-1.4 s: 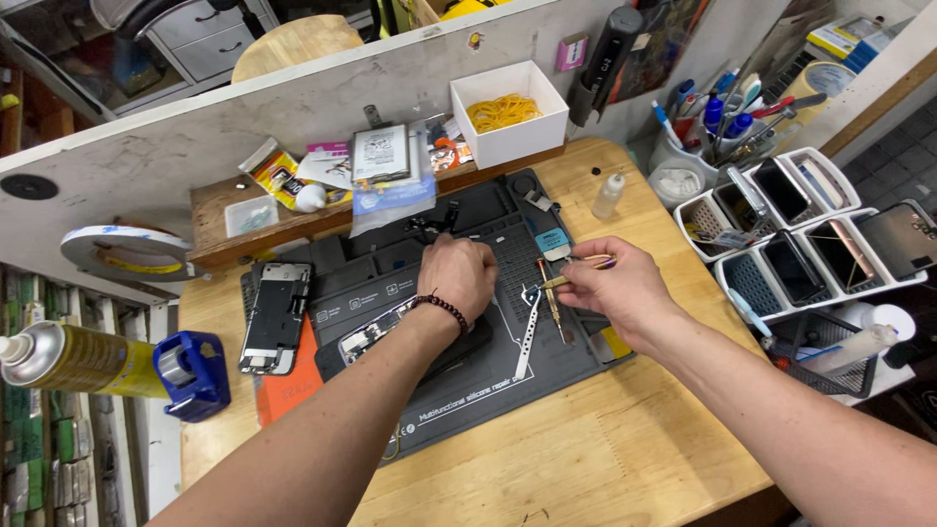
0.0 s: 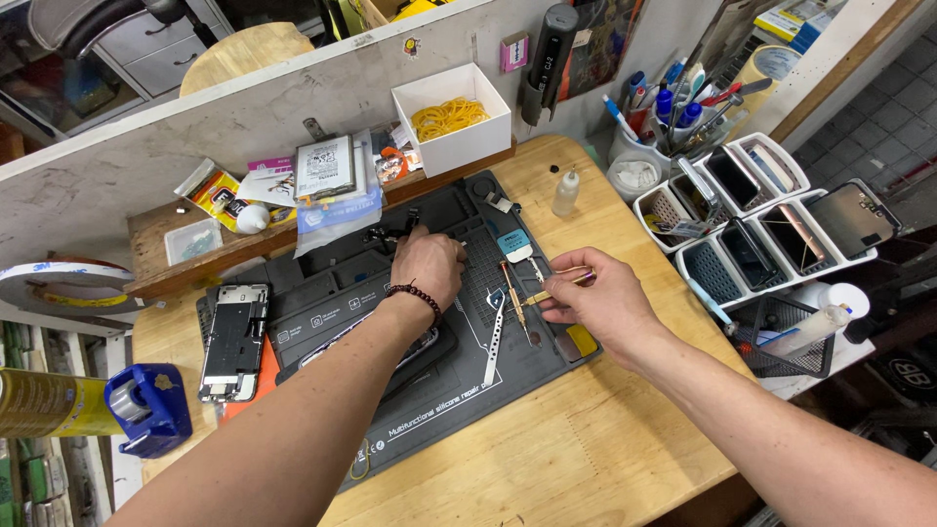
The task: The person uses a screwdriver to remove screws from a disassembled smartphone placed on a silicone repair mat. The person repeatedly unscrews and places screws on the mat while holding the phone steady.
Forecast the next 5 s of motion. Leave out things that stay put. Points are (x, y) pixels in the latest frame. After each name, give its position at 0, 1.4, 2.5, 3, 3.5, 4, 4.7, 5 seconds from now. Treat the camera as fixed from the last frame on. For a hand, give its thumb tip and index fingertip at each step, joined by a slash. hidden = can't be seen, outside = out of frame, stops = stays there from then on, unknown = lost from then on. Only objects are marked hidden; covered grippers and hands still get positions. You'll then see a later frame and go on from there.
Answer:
gold precision screwdriver: (556, 288) (486, 280) (481, 258) (430, 256) (426, 257) hidden hidden hidden
left hand: (456, 266)/(462, 259) (419, 353)/(379, 304) stops
right hand: (549, 282)/(551, 269) (475, 267)/(474, 226) (465, 244)/(482, 246) (425, 246)/(424, 237) (420, 244)/(421, 235) (384, 263)/(404, 256) (386, 253)/(381, 238) (387, 253)/(372, 244)

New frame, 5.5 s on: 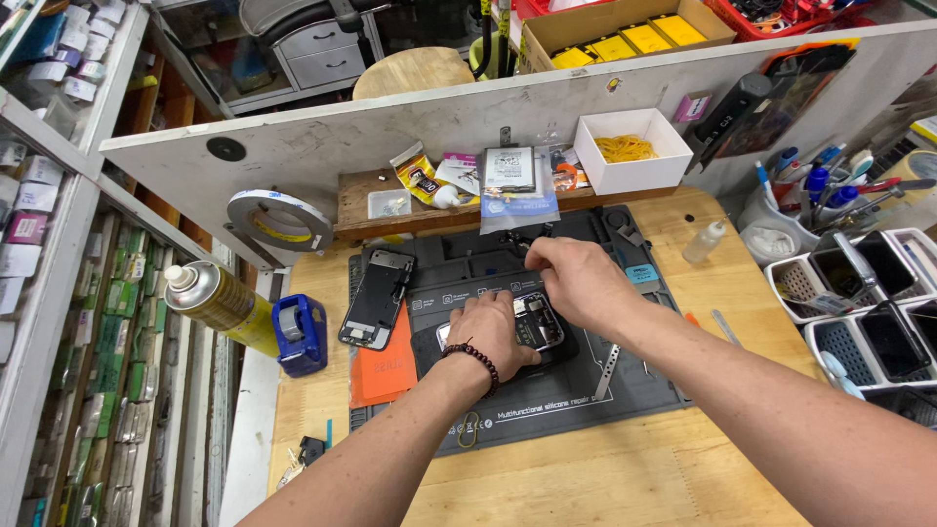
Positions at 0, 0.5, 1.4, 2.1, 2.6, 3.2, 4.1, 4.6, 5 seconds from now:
gold precision screwdriver: hidden hidden (599, 282) (681, 306) (680, 317) (680, 315) (582, 293) (580, 292) (568, 287)
left hand: (534, 364)/(502, 309) (534, 364)/(504, 308) (551, 295)/(550, 293) (569, 287)/(574, 283) (568, 288)/(574, 283) (560, 281)/(564, 277) (518, 308)/(518, 290) (516, 322)/(505, 303) (524, 367)/(490, 319)
right hand: (544, 270)/(533, 263) (555, 269)/(543, 260) (608, 271)/(607, 258) (686, 298)/(684, 288) (685, 306)/(682, 297) (683, 305)/(682, 294) (580, 287)/(581, 278) (574, 286)/(575, 280) (564, 282)/(565, 271)

